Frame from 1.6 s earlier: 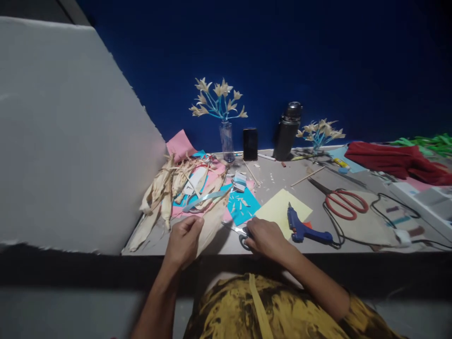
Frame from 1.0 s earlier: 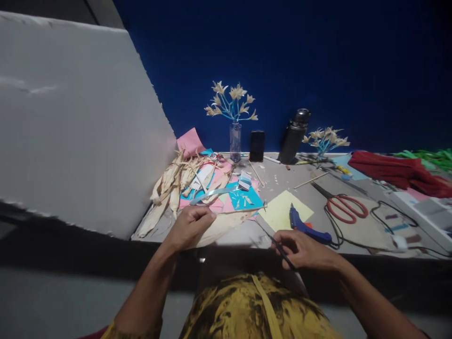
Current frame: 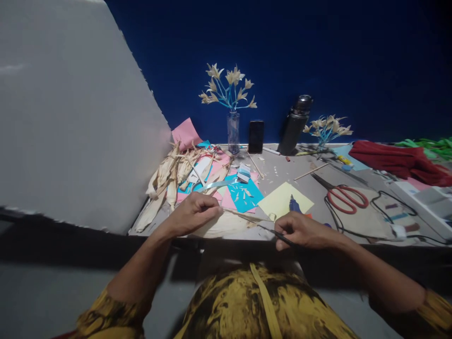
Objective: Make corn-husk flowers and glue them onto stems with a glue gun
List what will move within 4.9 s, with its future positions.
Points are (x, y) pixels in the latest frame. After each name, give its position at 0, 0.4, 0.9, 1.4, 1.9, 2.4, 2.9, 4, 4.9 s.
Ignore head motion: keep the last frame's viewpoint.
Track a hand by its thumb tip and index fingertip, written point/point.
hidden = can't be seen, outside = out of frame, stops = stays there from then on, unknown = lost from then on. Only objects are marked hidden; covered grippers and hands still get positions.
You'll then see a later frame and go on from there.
small black-handled scissors: (279, 235) (273, 240) (273, 241) (269, 243) (250, 221) (246, 217) (246, 211) hidden (246, 204)
pointed corn husk piece: (230, 223) (231, 226) (232, 226) (233, 231) (231, 229) (219, 218) (218, 207) (238, 207) (256, 207)
left hand: (221, 209)/(210, 221) (224, 211)/(211, 223) (225, 213)/(216, 224) (228, 217)/(217, 227) (229, 208)/(233, 202) (217, 199)/(217, 207) (212, 194)/(213, 196) (236, 200)/(234, 204) (198, 183)/(191, 184)
right hand: (276, 250)/(287, 242) (271, 254)/(278, 247) (270, 256)/(281, 249) (261, 252)/(273, 249) (251, 227)/(258, 229) (248, 221)/(252, 215) (245, 216)/(255, 217) (240, 211)/(241, 215) (254, 203)/(261, 209)

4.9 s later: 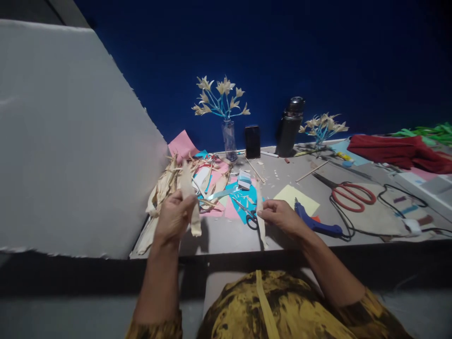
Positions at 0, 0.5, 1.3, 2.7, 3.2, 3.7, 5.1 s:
pointed corn husk piece: (261, 217) (250, 240) (259, 228) (262, 234) (268, 240) (270, 271) (241, 193)
flat corn husk strip: (189, 196) (202, 200) stops
blue glue gun: (309, 220) (309, 220) (309, 220) (309, 220) (309, 220) (309, 220) (307, 204)
left hand: (198, 199)/(191, 201) (250, 212)/(244, 218) (244, 187)/(240, 195) (266, 236)/(259, 234) (262, 252)/(256, 255) (268, 279)/(262, 280) (249, 183)/(247, 187)
right hand: (259, 213)/(266, 218) (248, 230)/(256, 236) (261, 227)/(269, 233) (261, 232)/(264, 242) (264, 243)/(264, 240) (273, 272)/(278, 269) (323, 210)/(322, 208)

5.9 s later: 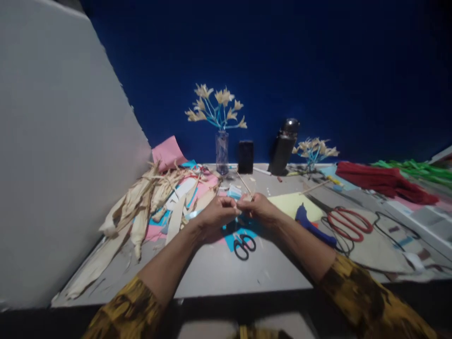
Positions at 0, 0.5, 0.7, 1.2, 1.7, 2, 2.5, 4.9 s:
blue glue gun: (309, 226) (309, 226) (309, 226) (309, 226) (292, 201) (283, 183) stops
large red-handled scissors: (344, 220) (344, 220) (344, 220) (344, 220) (344, 220) (336, 211) (337, 210) (327, 192)
beige cloth bag: (374, 250) (374, 250) (374, 250) (374, 250) (374, 250) (374, 250) (374, 250) (333, 243)
yellow paper sheet: (293, 207) (293, 207) (293, 207) (293, 207) (281, 188) (280, 179) stops
right hand: (234, 200)/(243, 207) (379, 194)/(382, 201) (390, 233)/(391, 237) (362, 232)/(365, 236) (301, 214)/(303, 214) (362, 214)/(361, 216) (349, 219)/(352, 222) (300, 246)/(303, 244)

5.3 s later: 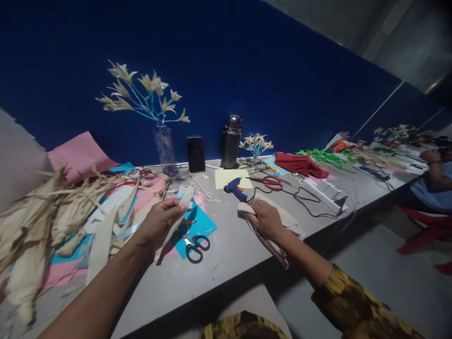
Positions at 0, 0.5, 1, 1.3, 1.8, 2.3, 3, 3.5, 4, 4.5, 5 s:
pointed corn husk piece: (177, 220) (180, 221) (200, 200) (199, 199) (198, 205) (201, 210) (203, 211) (203, 211) (197, 211) (199, 205) (171, 209)
left hand: (189, 207)/(182, 212) (193, 209)/(185, 212) (205, 201)/(196, 210) (205, 206)/(197, 209) (201, 212)/(193, 213) (204, 218)/(196, 217) (201, 223)/(192, 223) (202, 223)/(193, 222) (202, 214)/(198, 216) (199, 210)/(193, 214) (177, 193)/(175, 198)
right hand: (245, 216)/(247, 215) (217, 161)/(215, 175) (198, 203)/(202, 205) (198, 206)/(198, 206) (204, 198)/(207, 198) (201, 205)/(213, 204) (209, 194)/(212, 195) (209, 193)/(213, 196) (196, 207)/(202, 210) (204, 191)/(207, 200) (192, 253)/(204, 244)

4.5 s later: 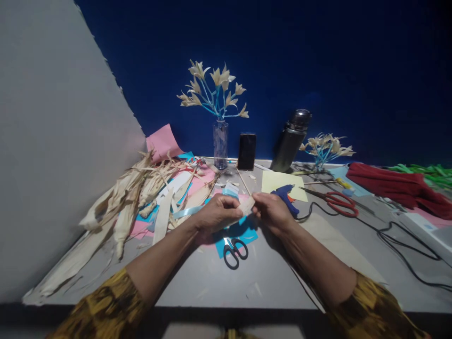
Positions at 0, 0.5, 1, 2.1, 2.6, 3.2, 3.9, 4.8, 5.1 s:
small black-handled scissors: (234, 250) (228, 248) (238, 231) (257, 190) (256, 191) (256, 187) (243, 201) stops
pointed corn husk piece: (245, 206) (217, 201) (214, 190) (238, 212) (212, 176) (197, 185) (221, 205) (220, 208) (218, 208)
left hand: (245, 212)/(238, 214) (225, 187)/(223, 192) (220, 182)/(217, 185) (247, 205)/(240, 208) (219, 189)/(212, 194) (206, 176)/(199, 180) (234, 192)/(230, 187) (234, 195)/(233, 187) (233, 196)/(234, 187)
right hand: (253, 192)/(254, 202) (231, 254)/(242, 248) (249, 241)/(252, 240) (245, 204)/(253, 201) (249, 200)/(256, 199) (257, 195)/(259, 196) (238, 207)/(242, 220) (237, 210)/(247, 225) (238, 211)/(247, 226)

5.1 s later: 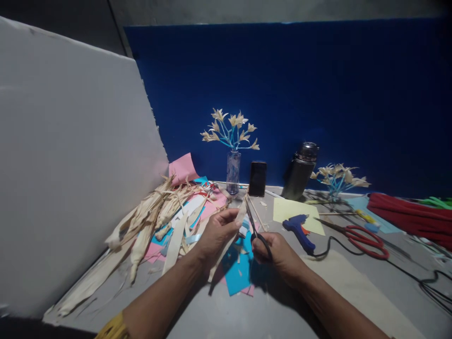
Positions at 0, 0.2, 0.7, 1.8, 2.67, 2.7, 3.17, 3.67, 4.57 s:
small black-handled scissors: (256, 233) (256, 232) (257, 233) (253, 234) (268, 221) (270, 220) (283, 215) (281, 222) (254, 242)
pointed corn husk piece: (231, 235) (230, 237) (228, 240) (236, 246) (239, 247) (239, 248) (244, 247) (234, 227) (228, 211)
left hand: (245, 224)/(246, 215) (245, 225)/(245, 214) (246, 226)/(246, 215) (248, 225)/(246, 221) (254, 233)/(251, 231) (255, 234)/(252, 233) (250, 229)/(251, 240) (253, 227)/(251, 232) (233, 212)/(232, 218)
right hand: (250, 240)/(259, 258) (250, 241)/(259, 256) (251, 242)/(263, 257) (249, 242)/(251, 259) (257, 230)/(257, 237) (258, 230)/(258, 234) (268, 222)/(272, 222) (262, 227)/(265, 228) (258, 249)/(256, 267)

